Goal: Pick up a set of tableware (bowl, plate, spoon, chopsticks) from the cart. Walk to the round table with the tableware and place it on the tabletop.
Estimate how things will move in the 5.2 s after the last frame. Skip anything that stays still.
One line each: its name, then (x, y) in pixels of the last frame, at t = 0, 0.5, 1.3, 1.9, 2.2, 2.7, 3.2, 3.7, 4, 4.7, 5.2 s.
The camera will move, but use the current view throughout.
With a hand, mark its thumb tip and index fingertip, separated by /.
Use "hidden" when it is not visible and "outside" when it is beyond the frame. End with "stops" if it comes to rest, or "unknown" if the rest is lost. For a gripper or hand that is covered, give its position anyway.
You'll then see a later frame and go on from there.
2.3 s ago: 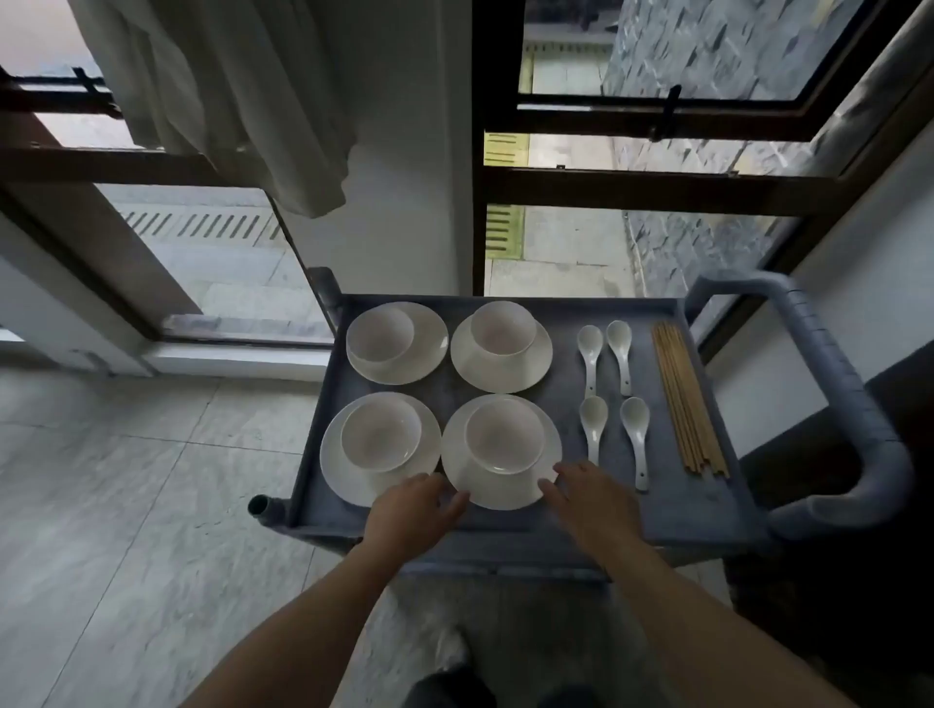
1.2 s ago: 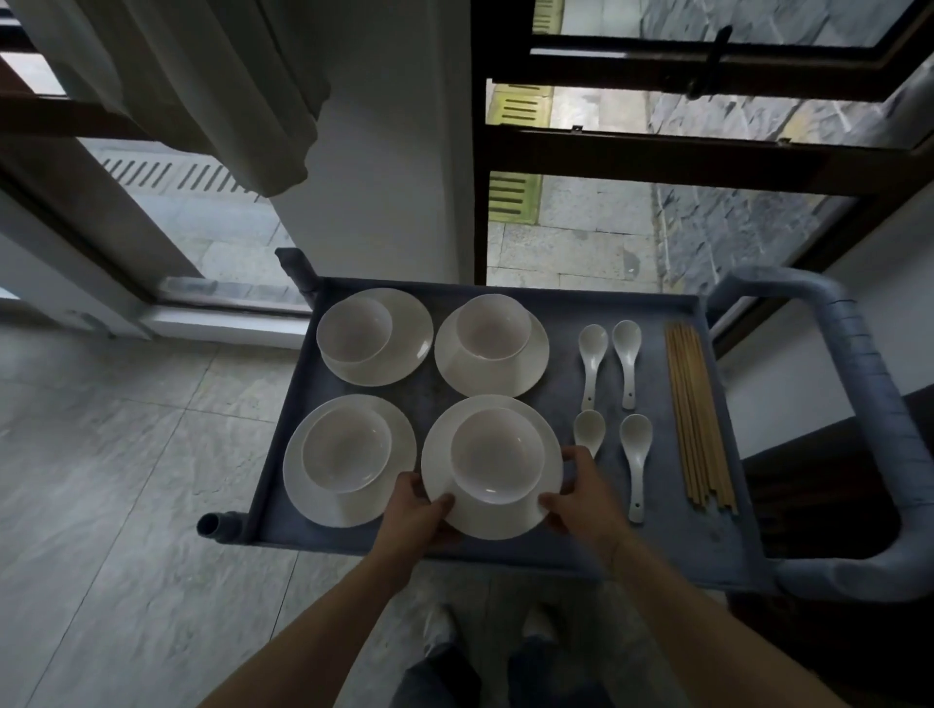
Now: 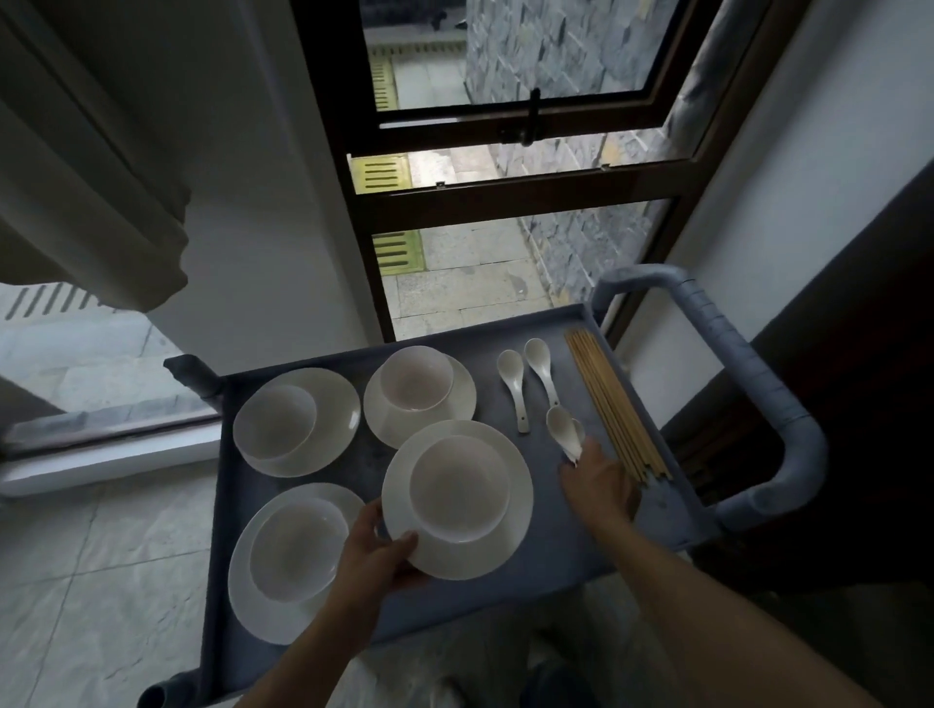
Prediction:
white plate: (458, 501) (497, 463) (478, 462) (459, 462) (454, 461) (396, 484) (299, 631) outside hidden hidden hidden
white bowl: (460, 488) (497, 452) (480, 452) (459, 451) (455, 447) (394, 466) (278, 617) outside hidden hidden hidden
white ceramic spoon: (563, 434) (587, 409) (571, 399) (576, 387) (582, 368) (463, 378) (331, 458) outside outside hidden hidden
pair of wooden chopsticks: hidden hidden (573, 384) (588, 387) (580, 402) (458, 390) (320, 483) outside outside hidden hidden
left hand: (421, 535)/(405, 503) (465, 496)/(444, 466) (451, 498)/(429, 468) (424, 498)/(406, 467) (415, 500)/(399, 468) (365, 539)/(338, 511) outside outside unknown
right hand: (571, 455)/(583, 457) (616, 413)/(609, 420) (590, 406)/(598, 410) (581, 399)/(603, 401) (568, 394)/(584, 401) (457, 404)/(450, 418) (325, 532)/(328, 529) outside outside unknown

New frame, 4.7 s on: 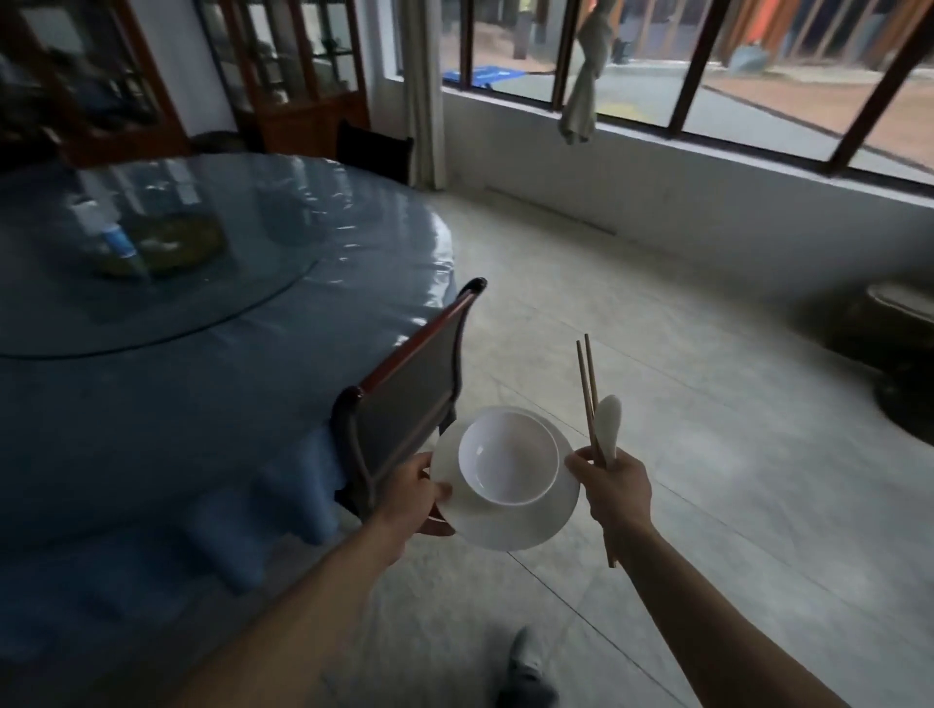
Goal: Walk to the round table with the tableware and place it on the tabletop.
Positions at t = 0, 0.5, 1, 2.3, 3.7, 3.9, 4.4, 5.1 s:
white plate: (505, 480) (447, 364) (395, 318) (325, 333) stops
white bowl: (508, 457) (448, 351) (388, 310) (323, 336) (326, 311) (327, 316) (317, 319) (320, 326)
white ceramic spoon: (607, 426) (498, 314) (425, 274) (341, 312) (344, 311) (340, 318) (342, 320) (330, 325)
pair of wooden chopsticks: (595, 442) (494, 307) (424, 267) (331, 291) (340, 268) (342, 268) (337, 277) (361, 291)
left hand: (447, 489)/(456, 460) (407, 378)/(408, 356) (360, 340)/(355, 324) (306, 352)/(294, 345) (326, 309)/(326, 308) (324, 313)/(324, 313) (334, 314)/(333, 315) (387, 322)/(391, 321)
right hand: (574, 458)/(573, 463) (484, 333)/(493, 339) (417, 290)/(429, 292) (339, 316)/(350, 314) (350, 298)/(359, 295) (348, 299)/(357, 298) (340, 302)/(351, 307) (357, 309)/(366, 321)

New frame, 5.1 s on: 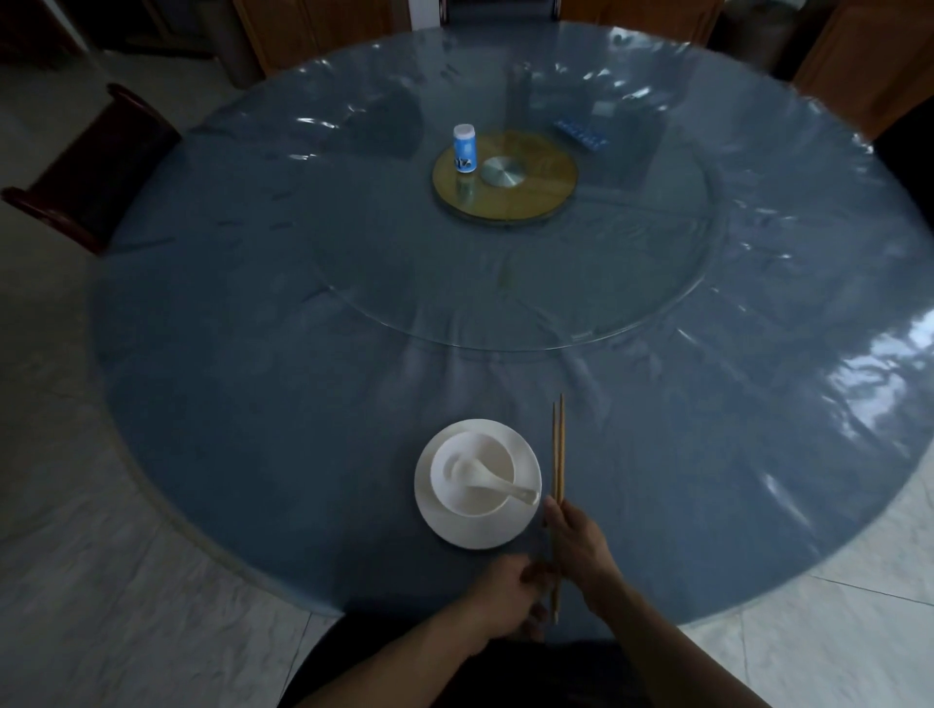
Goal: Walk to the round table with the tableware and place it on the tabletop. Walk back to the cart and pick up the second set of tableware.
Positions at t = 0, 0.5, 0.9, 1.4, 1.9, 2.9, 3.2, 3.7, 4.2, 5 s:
pair of wooden chopsticks: (558, 504) (521, 505) (516, 500) (516, 501) (522, 504) (509, 545) hidden hidden hidden hidden
left hand: (547, 577)/(548, 590) (524, 570)/(527, 573) (519, 558)/(517, 569) (514, 558)/(516, 575) (508, 556)/(508, 584) (356, 646)/(343, 633) outside unknown
right hand: (542, 499)/(536, 526) (519, 535)/(520, 551) (518, 546)/(521, 546) (517, 548)/(521, 553) (528, 556)/(530, 557) (372, 612)/(380, 589) outside outside unknown

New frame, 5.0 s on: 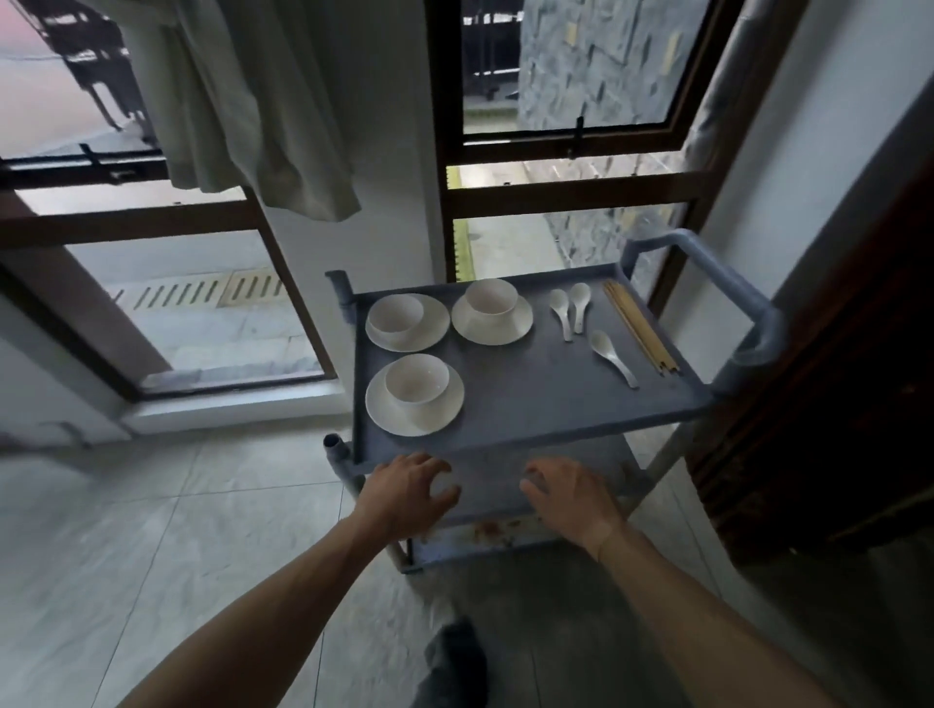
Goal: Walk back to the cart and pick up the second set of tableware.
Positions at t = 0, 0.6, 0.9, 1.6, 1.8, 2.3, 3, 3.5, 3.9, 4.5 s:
white plate: (414, 399) (414, 399) (415, 398) (444, 390) (475, 377) (534, 370) (533, 372) (529, 369) (524, 365) (522, 361)
white bowl: (417, 382) (417, 382) (418, 382) (439, 375) (472, 362) (527, 354) (527, 358) (523, 355) (519, 352) (516, 347)
white ceramic spoon: (610, 355) (610, 355) (610, 355) (610, 355) (610, 355) (599, 339) (617, 336) stops
left hand: (461, 480)/(451, 463) (391, 402)/(378, 399) (384, 405)/(374, 394) (417, 400)/(404, 388) (451, 382)/(437, 373) (506, 379)/(498, 360) (505, 380)/(496, 363) (499, 378)/(491, 360) (494, 374)/(488, 356) (490, 368)/(486, 350)
right hand: (522, 473)/(528, 468) (455, 389)/(455, 376) (450, 382)/(451, 367) (474, 374)/(479, 355) (505, 362)/(509, 346) (595, 330)/(597, 333) (634, 330)/(636, 334) stops

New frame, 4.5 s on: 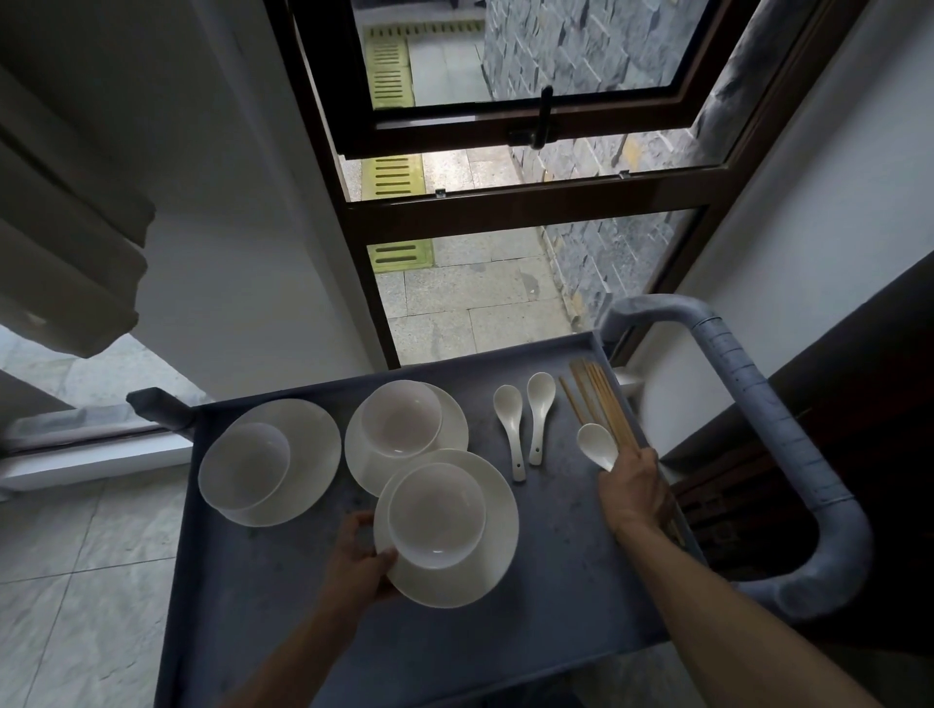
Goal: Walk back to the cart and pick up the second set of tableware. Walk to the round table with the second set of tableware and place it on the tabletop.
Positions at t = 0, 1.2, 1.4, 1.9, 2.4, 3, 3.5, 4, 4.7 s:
white plate: (447, 528) (411, 553) (390, 570) (340, 641) outside hidden hidden hidden hidden
white bowl: (436, 514) (400, 533) (379, 549) (321, 628) outside hidden hidden hidden hidden
white ceramic spoon: (598, 448) (549, 492) (501, 504) (424, 520) (217, 704) outside hidden hidden hidden
pair of wooden chopsticks: (595, 431) (548, 515) (497, 525) (425, 536) outside outside hidden hidden hidden
left hand: (394, 558)/(389, 523) (352, 581)/(347, 544) (328, 600)/(320, 563) outside/(255, 677) outside unknown
right hand: (614, 469)/(623, 465) (513, 492)/(519, 512) (461, 528)/(464, 529) (387, 577)/(398, 567) outside outside unknown

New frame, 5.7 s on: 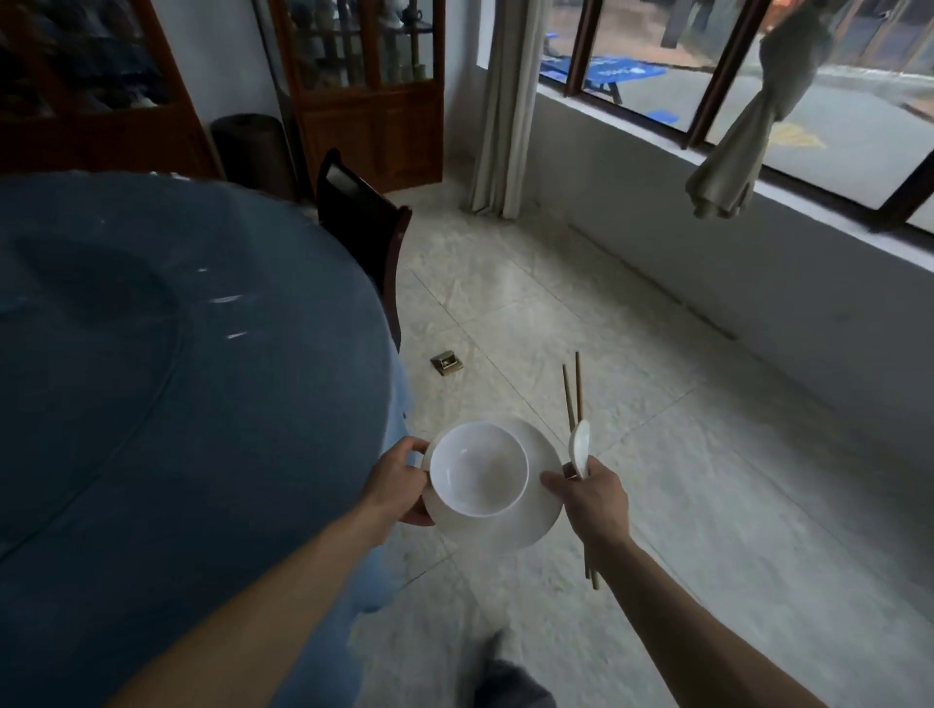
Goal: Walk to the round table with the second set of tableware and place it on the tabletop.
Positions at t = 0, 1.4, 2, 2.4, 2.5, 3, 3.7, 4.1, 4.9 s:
white plate: (493, 483) (452, 212) (416, 166) (372, 159) (355, 160) (291, 185) (280, 241) stops
white bowl: (479, 469) (443, 203) (405, 161) (360, 155) (343, 157) (285, 187) (281, 246) (279, 256) (278, 258)
white ceramic spoon: (581, 448) (496, 182) (442, 136) (384, 128) (362, 130) (282, 157) (249, 226) (245, 239) (244, 219)
pair of wooden chopsticks: (582, 469) (501, 193) (448, 144) (391, 135) (371, 136) (293, 159) (257, 224) (252, 237) (254, 218)
left hand: (422, 475)/(441, 447) (411, 212)/(415, 200) (385, 174)/(382, 166) (350, 170)/(340, 161) (338, 172)/(326, 163) (285, 206)/(267, 198) (296, 256)/(276, 255) (296, 262)/(275, 263) (300, 265)/(292, 274)
right hand: (550, 469)/(560, 472) (480, 201)/(488, 204) (435, 152)/(439, 151) (383, 142)/(384, 143) (366, 143)/(366, 144) (291, 171)/(293, 172) (267, 233)/(264, 234) (266, 242)/(261, 246) (251, 224)/(262, 225)

